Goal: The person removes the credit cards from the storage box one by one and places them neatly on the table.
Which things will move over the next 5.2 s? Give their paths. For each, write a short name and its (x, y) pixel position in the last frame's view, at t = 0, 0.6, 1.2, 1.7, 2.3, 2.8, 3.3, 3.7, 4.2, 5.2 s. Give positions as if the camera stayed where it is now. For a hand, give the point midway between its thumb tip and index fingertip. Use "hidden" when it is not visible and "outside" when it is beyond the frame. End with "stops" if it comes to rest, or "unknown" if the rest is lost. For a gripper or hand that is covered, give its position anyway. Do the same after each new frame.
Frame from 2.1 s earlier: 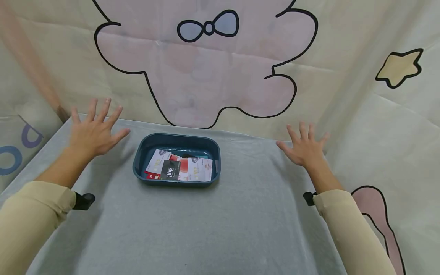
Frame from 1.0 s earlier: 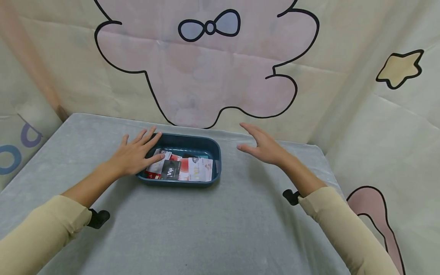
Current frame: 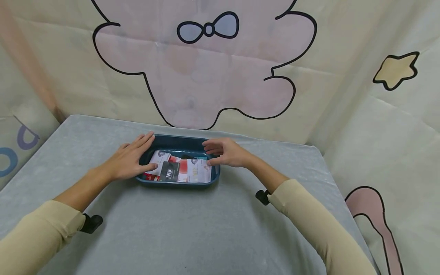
white card with purple illustration: (197, 170) (197, 170) (197, 170) (197, 170) (197, 171) (197, 171) (198, 171) (198, 170) (202, 162) (230, 138)
right hand: (207, 153) (201, 159) (196, 158) (193, 161) (193, 164) (192, 164) (193, 163) (194, 163) (202, 149) (239, 129)

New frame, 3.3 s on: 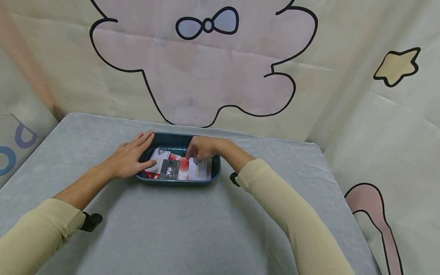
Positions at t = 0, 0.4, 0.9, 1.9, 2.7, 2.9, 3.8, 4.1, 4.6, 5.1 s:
white card with purple illustration: (198, 169) (198, 168) (201, 160) (231, 136) (235, 142) (235, 144) (236, 145) stops
right hand: (193, 161) (194, 161) (201, 146) (239, 127) (246, 136) (246, 139) (246, 144) (246, 141) (227, 129) (206, 145)

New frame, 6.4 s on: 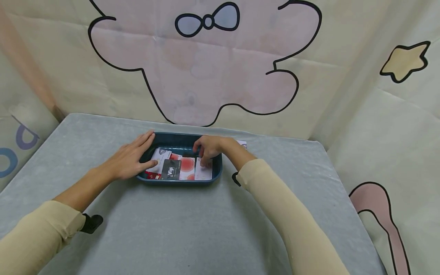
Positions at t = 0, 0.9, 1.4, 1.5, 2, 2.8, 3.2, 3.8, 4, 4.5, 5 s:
pale pink floral card: (203, 169) (200, 169) (201, 169) (201, 169) (204, 151) (231, 130) (246, 133) (260, 142) (263, 144) (264, 146) (262, 148)
right hand: (199, 160) (198, 160) (199, 158) (200, 158) (206, 139) (241, 118) (258, 125) (271, 135) (274, 137) (276, 140) (274, 145)

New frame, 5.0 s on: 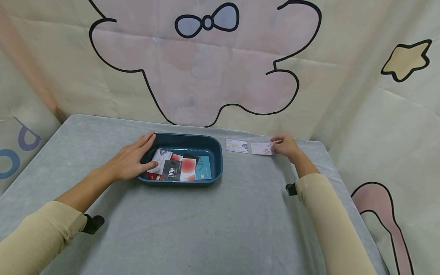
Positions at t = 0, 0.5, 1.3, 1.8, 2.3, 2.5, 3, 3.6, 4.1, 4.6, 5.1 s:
black VIP card: (172, 170) (172, 170) (172, 170) (172, 170) (172, 170) (172, 170) (172, 170) (171, 171) (171, 170) (175, 168) (181, 166)
right hand: (275, 145) (270, 137) (218, 130) (196, 141) (185, 151) (181, 153) (174, 157) (171, 160) (172, 158) (177, 157) (184, 157)

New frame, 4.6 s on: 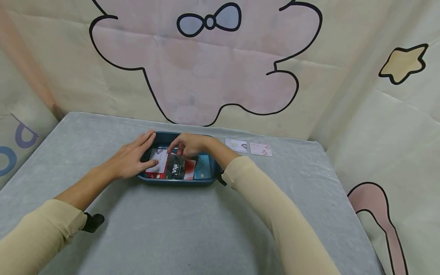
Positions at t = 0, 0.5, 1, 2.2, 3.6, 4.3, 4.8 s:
black VIP card: (175, 167) (181, 165) (194, 156) (240, 143) (241, 160) (245, 158) (245, 158)
right hand: (177, 156) (184, 156) (203, 146) (252, 140) (250, 158) (243, 143) (217, 136)

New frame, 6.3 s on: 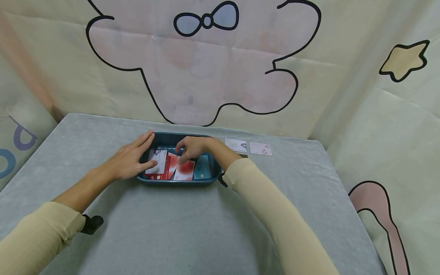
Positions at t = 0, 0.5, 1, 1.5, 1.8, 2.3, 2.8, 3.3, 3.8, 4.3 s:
white card with red circles: (184, 170) (187, 170) (188, 169) (189, 169) (193, 168) (195, 165) (205, 153) (222, 145) (239, 141) (259, 149)
right hand: (179, 159) (180, 161) (181, 160) (185, 158) (188, 159) (195, 157) (211, 143) (231, 136) (251, 133) (270, 143)

